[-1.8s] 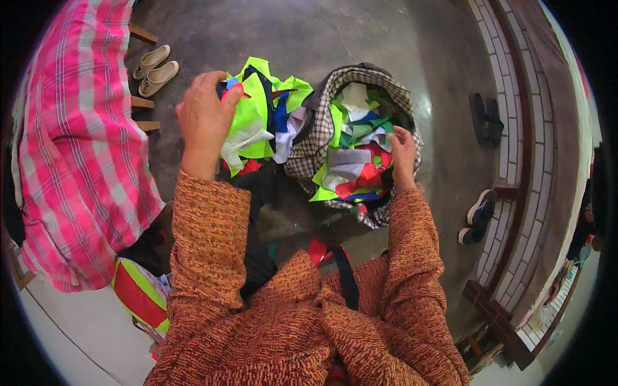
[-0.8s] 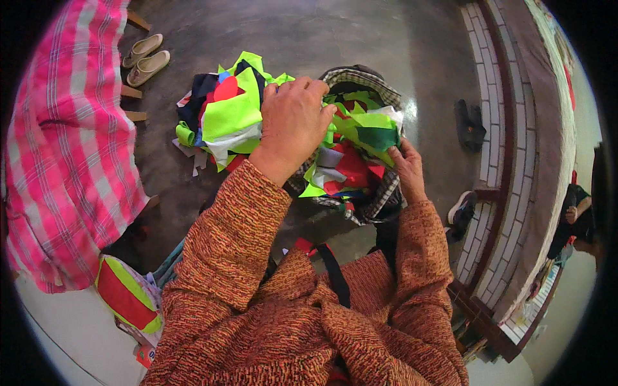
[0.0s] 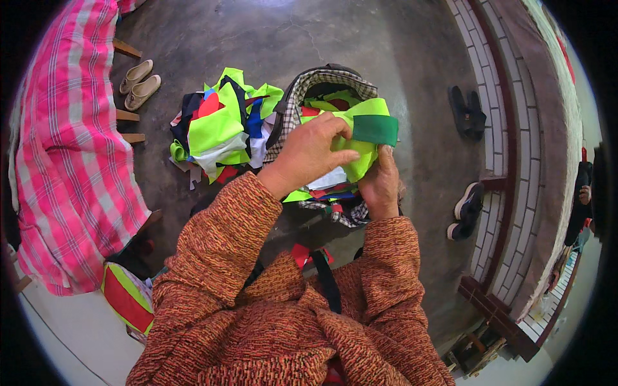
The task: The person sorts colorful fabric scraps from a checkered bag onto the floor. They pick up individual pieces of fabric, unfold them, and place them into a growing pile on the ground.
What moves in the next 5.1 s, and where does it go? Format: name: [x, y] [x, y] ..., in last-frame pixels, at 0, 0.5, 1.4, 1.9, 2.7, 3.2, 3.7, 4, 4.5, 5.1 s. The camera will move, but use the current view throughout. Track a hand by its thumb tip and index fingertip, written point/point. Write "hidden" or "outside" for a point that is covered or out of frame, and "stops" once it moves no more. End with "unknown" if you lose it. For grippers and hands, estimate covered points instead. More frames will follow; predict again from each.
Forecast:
bunch of neon and dark green fabric scraps: [363, 135] [360, 130] [328, 131] [347, 129] [343, 127] [328, 128] [342, 132] [350, 123] [258, 97] hidden
left hand: [351, 155]/[342, 133] [352, 153]/[343, 122] [273, 73]/[281, 80] [351, 145]/[340, 127] [328, 125]/[329, 118] [277, 84]/[285, 82] [346, 132]/[343, 118] [335, 138]/[333, 113] [239, 94]/[235, 69] [247, 81]/[232, 63]
right hand: [384, 143]/[369, 130] [369, 149]/[362, 132] [395, 136]/[378, 123] [374, 140]/[362, 133] [387, 135]/[371, 123] [402, 138]/[384, 121] [360, 148]/[362, 119] [338, 156]/[357, 119] [363, 139]/[374, 123] [349, 152]/[360, 137]

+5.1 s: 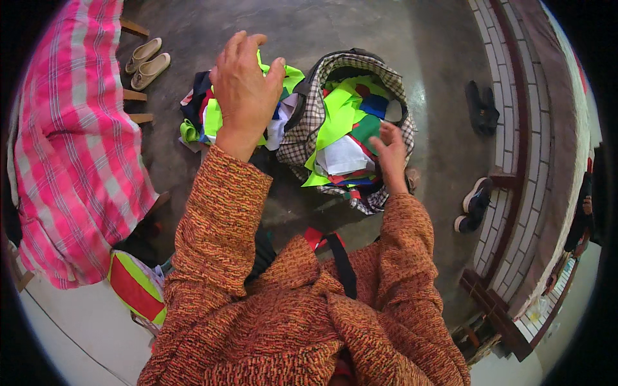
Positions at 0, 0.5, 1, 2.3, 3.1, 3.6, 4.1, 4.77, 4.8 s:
bunch of white, red and neon fabric scraps: [345, 157] [331, 161] [367, 133] [403, 113] [393, 131] [397, 135] [386, 121] [396, 133] [396, 133]
left hand: [277, 60]/[262, 39] [284, 64]/[270, 43] [317, 72]/[306, 54] [348, 65]/[361, 74] [366, 86]/[385, 102] [392, 147]/[385, 113] [357, 96]/[356, 85] [366, 105]/[369, 93] [364, 105]/[368, 93]
right hand: [371, 139]/[382, 124] [347, 163]/[343, 154] [380, 150]/[382, 132] [409, 136]/[411, 123] [381, 138]/[415, 110] [397, 128]/[401, 113] [404, 132]/[404, 120] [426, 133]/[409, 115] [427, 132]/[409, 115]

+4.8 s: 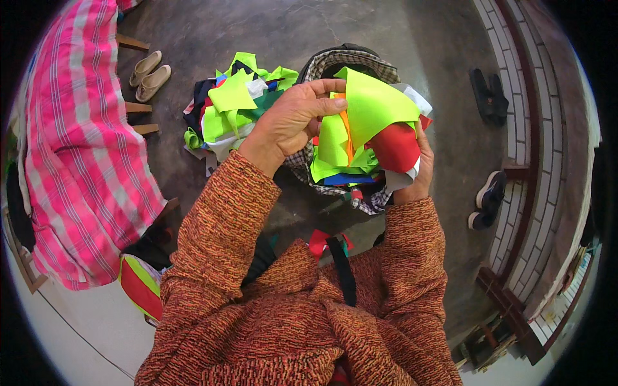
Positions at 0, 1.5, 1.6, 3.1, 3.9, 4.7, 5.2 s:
bunch of white, red and neon fabric scraps: [372, 125] [380, 115] [373, 114] hidden [218, 109] stops
bunch of red fabric scraps with white thread: hidden hidden hidden [338, 108] [333, 122] [405, 147] [370, 122]
left hand: [344, 100]/[350, 87] [348, 108]/[353, 106] [359, 116]/[361, 111] [239, 72]/[228, 59] [266, 73]/[256, 61] [370, 121]/[360, 107] [342, 87]/[349, 87]
right hand: [421, 124]/[400, 107] [400, 127]/[402, 105] [384, 132]/[389, 106] [359, 131]/[371, 115] [348, 145]/[344, 133] [429, 143]/[394, 135] [401, 131]/[389, 122]

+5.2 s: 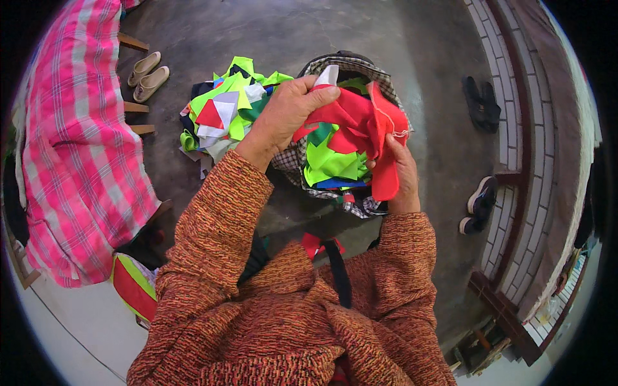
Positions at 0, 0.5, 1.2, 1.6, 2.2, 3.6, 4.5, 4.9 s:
bunch of red fabric scraps with white thread: [362, 125] [338, 102] [348, 130] [272, 95] [217, 99] stops
bunch of gray and red fabric scraps: hidden hidden hidden hidden [346, 122] [351, 126] [399, 120] [370, 122]
left hand: [336, 92]/[342, 92] [283, 60]/[295, 60] [344, 108]/[351, 101] [259, 79]/[256, 62] [194, 71]/[177, 60] [233, 65]/[221, 53] [361, 147]/[358, 113] [370, 124]/[371, 111]
right hand: [392, 135]/[380, 127] [396, 130]/[391, 127] [358, 138]/[357, 117] [358, 132]/[351, 122] [321, 140]/[320, 120] [354, 148]/[359, 130] [392, 139]/[392, 126] [369, 147]/[369, 128]

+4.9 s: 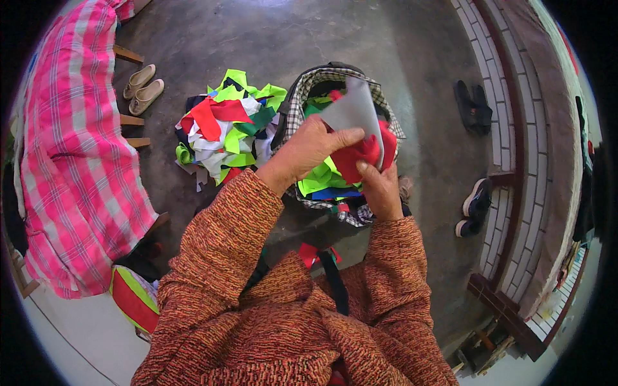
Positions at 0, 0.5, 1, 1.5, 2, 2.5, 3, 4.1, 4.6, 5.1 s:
bunch of gray and red fabric scraps: [361, 133] [355, 124] [351, 126] [353, 123] [369, 125] [364, 125] [352, 130] [348, 128] [259, 126] [211, 124]
large neon green fabric piece: [323, 178] [323, 178] [323, 178] [323, 178] [323, 178] [323, 178] [323, 178] [323, 178] [323, 178] [326, 162]
left hand: [361, 135]/[362, 122] [346, 125]/[347, 114] [345, 149]/[349, 136] [354, 161]/[356, 140] [341, 135]/[347, 122] [341, 136]/[347, 125] [334, 123]/[341, 121] [331, 133]/[338, 117] [292, 100]/[287, 75] [263, 77]/[252, 56]
right hand: [361, 158]/[361, 139] [397, 139]/[396, 129] [341, 162]/[369, 116] [358, 147]/[364, 124] [392, 137]/[370, 122] [372, 140]/[375, 122] [380, 133]/[368, 124] [361, 140]/[360, 122] [269, 116]/[276, 98] [329, 155]/[345, 128]

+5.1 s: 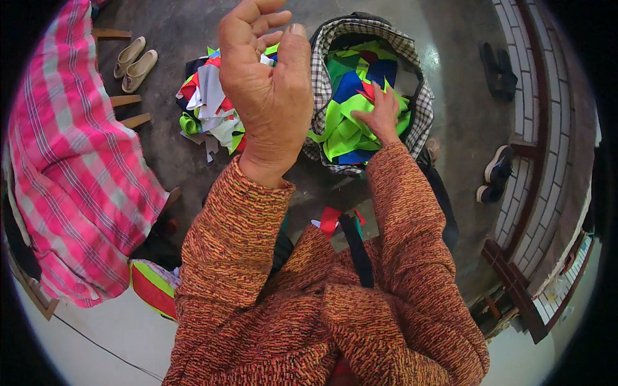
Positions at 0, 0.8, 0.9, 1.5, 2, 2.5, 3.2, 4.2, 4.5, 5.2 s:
large neon green fabric piece: [355, 124] [414, 105] [424, 104] [428, 118] [409, 99] [395, 91] [412, 94] [394, 74] [399, 73] [391, 67]
left hand: [297, 27]/outside [327, 30]/[328, 24] [346, 42]/[344, 33] [400, 120]/[402, 88] [374, 69]/[373, 55] [340, 32]/[352, 24] [419, 161]/[424, 144] [340, 40]/[315, 0] [326, 30]/outside [280, 17]/[291, 2]
right hand: [356, 115]/[375, 85] [439, 113]/[441, 97] [453, 115]/[452, 96] [482, 122]/[468, 97] [482, 117]/[471, 94] [464, 109]/[457, 94] [433, 101]/[417, 87] [437, 105]/[429, 87] [440, 102]/[437, 83] [432, 99]/[440, 71]

